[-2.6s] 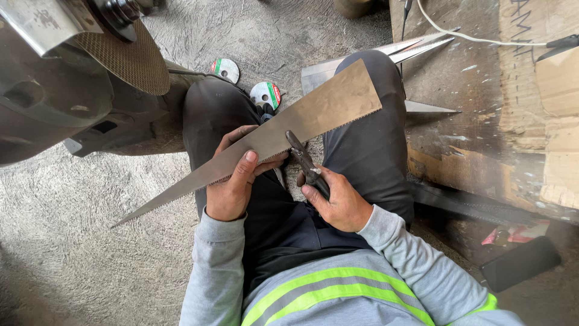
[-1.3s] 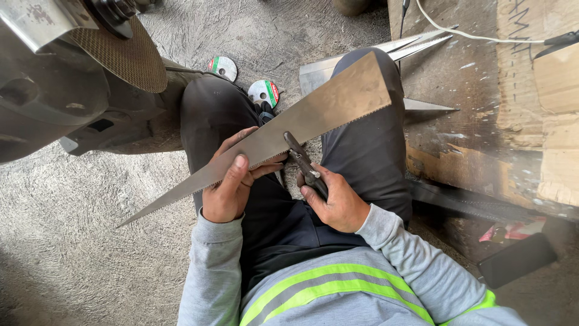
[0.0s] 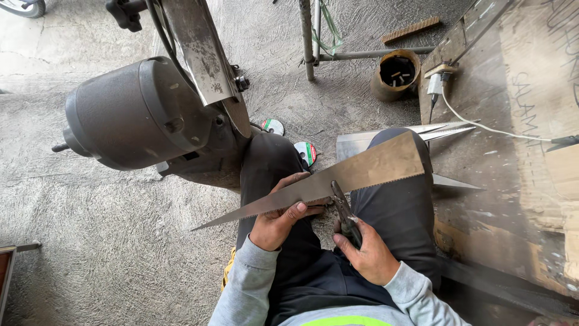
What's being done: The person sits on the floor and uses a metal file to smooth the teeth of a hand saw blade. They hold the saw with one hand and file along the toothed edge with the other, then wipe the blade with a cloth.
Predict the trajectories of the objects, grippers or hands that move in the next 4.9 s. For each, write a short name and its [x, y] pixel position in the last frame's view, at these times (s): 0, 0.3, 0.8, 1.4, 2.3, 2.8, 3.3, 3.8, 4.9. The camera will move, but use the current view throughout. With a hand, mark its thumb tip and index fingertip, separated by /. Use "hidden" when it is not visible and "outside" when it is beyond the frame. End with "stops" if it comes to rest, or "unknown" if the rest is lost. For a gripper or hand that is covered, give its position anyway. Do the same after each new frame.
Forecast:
tapered steel saw blade: [324, 183] [322, 182] [324, 183] [325, 182] [322, 184] [326, 183] [328, 182] [331, 180] [335, 181]

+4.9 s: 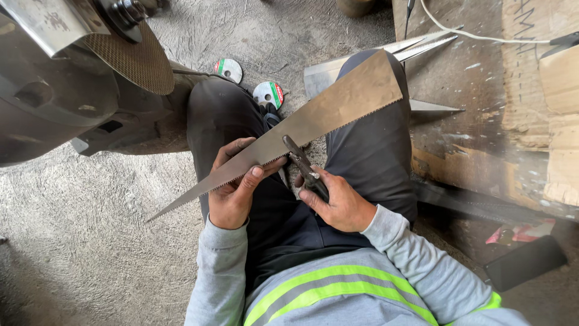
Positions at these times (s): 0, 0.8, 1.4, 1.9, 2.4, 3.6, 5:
tapered steel saw blade: [295, 132] [298, 131] [302, 129] [305, 128] [311, 126] [312, 123] [320, 118]

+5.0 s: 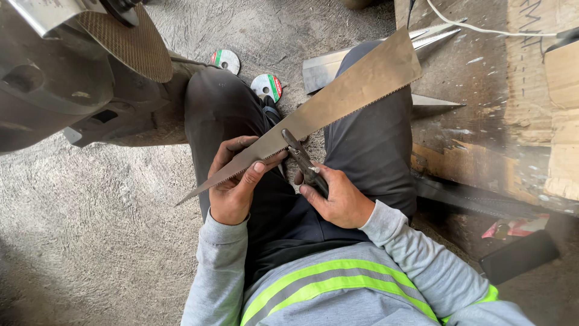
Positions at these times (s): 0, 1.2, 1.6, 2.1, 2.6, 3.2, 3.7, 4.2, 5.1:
tapered steel saw blade: [318, 112] [323, 108] [326, 107] [329, 107] [334, 105] [336, 105] [339, 104] [343, 101] [343, 100]

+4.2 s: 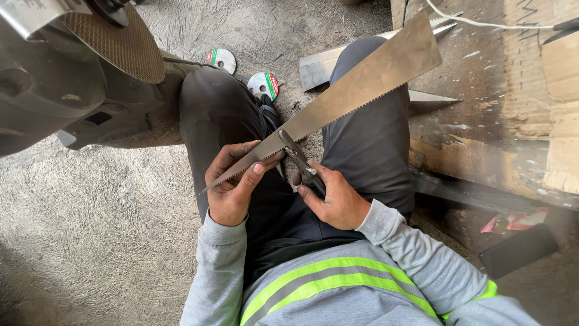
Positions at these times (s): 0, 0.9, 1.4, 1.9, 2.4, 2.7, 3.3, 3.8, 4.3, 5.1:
tapered steel saw blade: [340, 99] [341, 98] [345, 94] [345, 95] [347, 94] [353, 92] [351, 93] [355, 92] [355, 91] [360, 87]

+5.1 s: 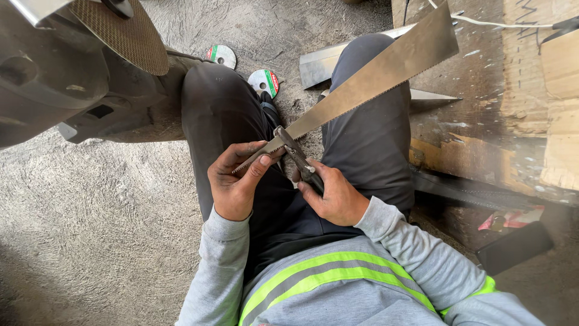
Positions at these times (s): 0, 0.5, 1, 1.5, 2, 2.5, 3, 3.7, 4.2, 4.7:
tapered steel saw blade: [364, 85] [366, 83] [370, 84] [372, 84] [373, 83] [375, 80] [376, 81] stops

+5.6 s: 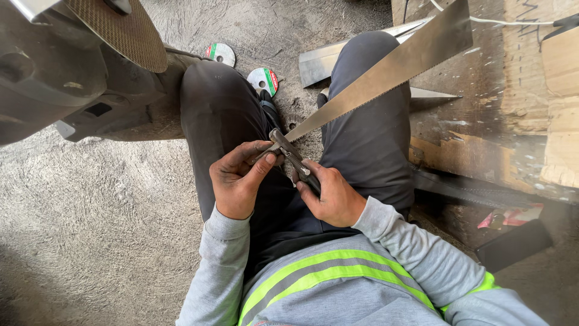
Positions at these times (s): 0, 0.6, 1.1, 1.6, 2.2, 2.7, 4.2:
tapered steel saw blade: [383, 76] [388, 74] [372, 84] [387, 79] [374, 67] [337, 48] [235, 146]
dark saw-setting pliers: [298, 163] [296, 162] [293, 168] [296, 183] [299, 190] [310, 176] [411, 115]
left hand: [271, 156]/[270, 143] [271, 155]/[269, 144] [273, 161]/[269, 148] [342, 118]/[320, 103] [334, 112]/[313, 103] [291, 115]/[267, 105] [315, 134]/[335, 127]
right hand: [297, 186]/[295, 177] [296, 194]/[290, 177] [293, 191]/[289, 178] [282, 195]/[281, 182] [286, 197]/[284, 180] [301, 189]/[297, 177] [409, 129]/[394, 119]

